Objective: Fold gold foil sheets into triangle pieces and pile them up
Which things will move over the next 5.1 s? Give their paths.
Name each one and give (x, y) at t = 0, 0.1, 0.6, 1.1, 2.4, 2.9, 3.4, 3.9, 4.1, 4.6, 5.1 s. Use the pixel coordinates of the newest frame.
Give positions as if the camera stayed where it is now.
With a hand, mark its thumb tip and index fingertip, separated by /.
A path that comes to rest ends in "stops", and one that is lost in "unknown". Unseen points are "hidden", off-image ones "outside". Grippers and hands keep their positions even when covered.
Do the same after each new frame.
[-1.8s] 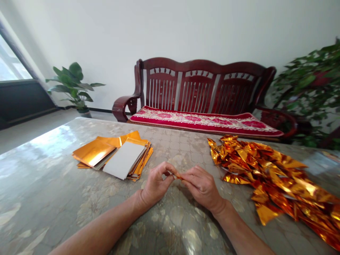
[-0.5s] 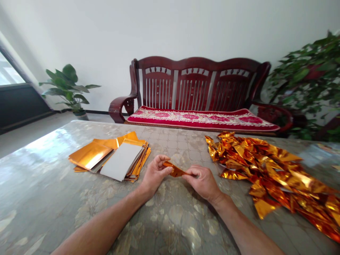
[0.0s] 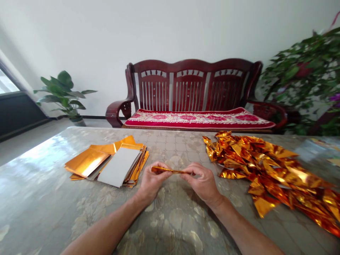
folded gold foil piece: (169, 170) (168, 171) (174, 185) (176, 184) stops
left hand: (173, 172)/(169, 173) (171, 171)/(168, 174) (171, 183)/(179, 185) (170, 173)/(170, 171) (176, 176)/(174, 179) (176, 173)/(173, 175) (171, 166)/(174, 174) (177, 171)/(172, 174) (178, 173)/(172, 175) (174, 174)/(172, 175) (175, 169)/(173, 175)
right hand: (181, 173)/(181, 174) (182, 171)/(182, 173) (178, 171)/(178, 182) (179, 171)/(178, 179) (180, 170)/(179, 171) (178, 171)/(177, 172) (179, 171)/(177, 174) (177, 174)/(174, 175) stops

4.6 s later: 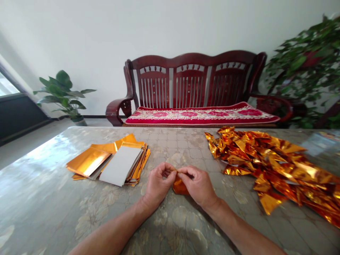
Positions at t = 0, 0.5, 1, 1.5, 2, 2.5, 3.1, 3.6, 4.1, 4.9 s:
folded gold foil piece: (180, 184) (181, 183) (182, 185) (182, 184) (181, 183) (176, 168) (173, 172) (172, 170) (174, 172) (174, 172)
left hand: (176, 172)/(175, 173) (177, 167)/(176, 173) (179, 171)/(176, 174) (179, 175)/(176, 175) (179, 178)/(175, 181) (173, 166)/(171, 170) (180, 171)/(179, 170) (173, 164)/(172, 172) (176, 168)/(175, 171) (175, 167)/(175, 171)
right hand: (180, 173)/(176, 174) (181, 172)/(178, 175) (181, 174)/(178, 177) (180, 174)/(178, 177) (180, 171)/(177, 170) (182, 169)/(180, 169) (180, 171)/(181, 180) (187, 165)/(184, 170) (187, 164)/(187, 175) (186, 163)/(185, 167)

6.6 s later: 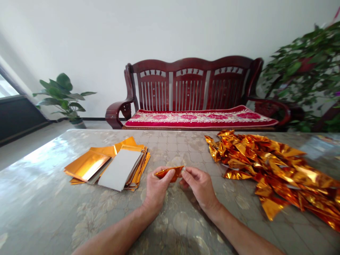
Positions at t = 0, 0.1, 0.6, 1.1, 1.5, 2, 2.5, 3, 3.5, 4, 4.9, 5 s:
folded gold foil piece: (174, 173) (174, 173) (172, 173) (175, 174) (175, 174) (177, 174) (181, 170) (180, 170) (181, 171) (180, 171) (181, 174) (181, 175)
left hand: (175, 170)/(175, 171) (176, 170)/(176, 172) (173, 168)/(172, 172) (176, 169)/(175, 174) (177, 171)/(176, 174) (178, 170)/(174, 167) (171, 170)/(168, 165) (166, 166)/(166, 166) (174, 171)/(176, 165) (173, 169)/(171, 169) (174, 172)/(175, 173) (174, 173)/(175, 175)
right hand: (182, 170)/(179, 174) (182, 170)/(180, 177) (191, 164)/(184, 171) (183, 168)/(177, 167) (182, 168)/(178, 168) (185, 166)/(183, 168) (190, 162)/(188, 164) (189, 163)/(187, 164) (188, 163)/(186, 165) (188, 164)/(186, 165) (186, 165)/(185, 168) (186, 165)/(184, 169)

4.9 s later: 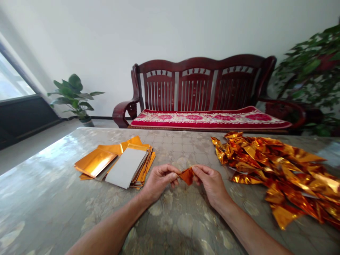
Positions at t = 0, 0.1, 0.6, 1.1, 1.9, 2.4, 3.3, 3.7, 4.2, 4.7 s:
left hand: (179, 173)/(180, 174) (180, 174)/(180, 176) (182, 179)/(183, 181) (177, 174)/(174, 175) (173, 174)/(175, 175) (177, 178)/(179, 181) (175, 179)/(179, 180) (178, 183)/(182, 183) stops
right hand: (192, 166)/(190, 169) (192, 166)/(190, 170) (191, 167)/(189, 171) (193, 165)/(191, 168) (192, 177)/(187, 176) (193, 179)/(186, 178) (191, 180)/(187, 181) (190, 181)/(184, 182) (189, 182)/(182, 182) (187, 182)/(181, 183)

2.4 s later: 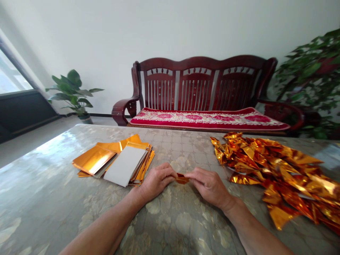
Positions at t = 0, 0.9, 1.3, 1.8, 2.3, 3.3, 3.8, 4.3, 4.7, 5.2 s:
right hand: (192, 178)/(185, 177) (190, 179)/(186, 180) (189, 181)/(183, 181) (188, 181)/(181, 181) (186, 182)/(179, 182) (185, 181)/(179, 181) (186, 177)/(180, 171) (185, 176)/(182, 176) (185, 178)/(181, 180) (186, 177)/(181, 181)

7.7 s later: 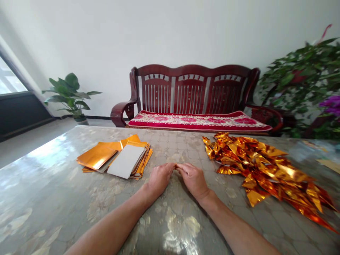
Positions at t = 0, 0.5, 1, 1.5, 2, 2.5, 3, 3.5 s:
left hand: (171, 169)/(174, 169) (170, 169)/(172, 167) (170, 170)/(171, 167) (165, 167)/(172, 166) (171, 169)/(175, 167) (167, 167)/(168, 169) (169, 168)/(167, 171) (171, 170)/(168, 174)
right hand: (179, 168)/(175, 167) (181, 170)/(178, 164) (182, 169)/(179, 167) (183, 168)/(180, 162) (182, 169)/(179, 165) (180, 170)/(177, 165) (182, 170)/(176, 168) (183, 170)/(177, 169)

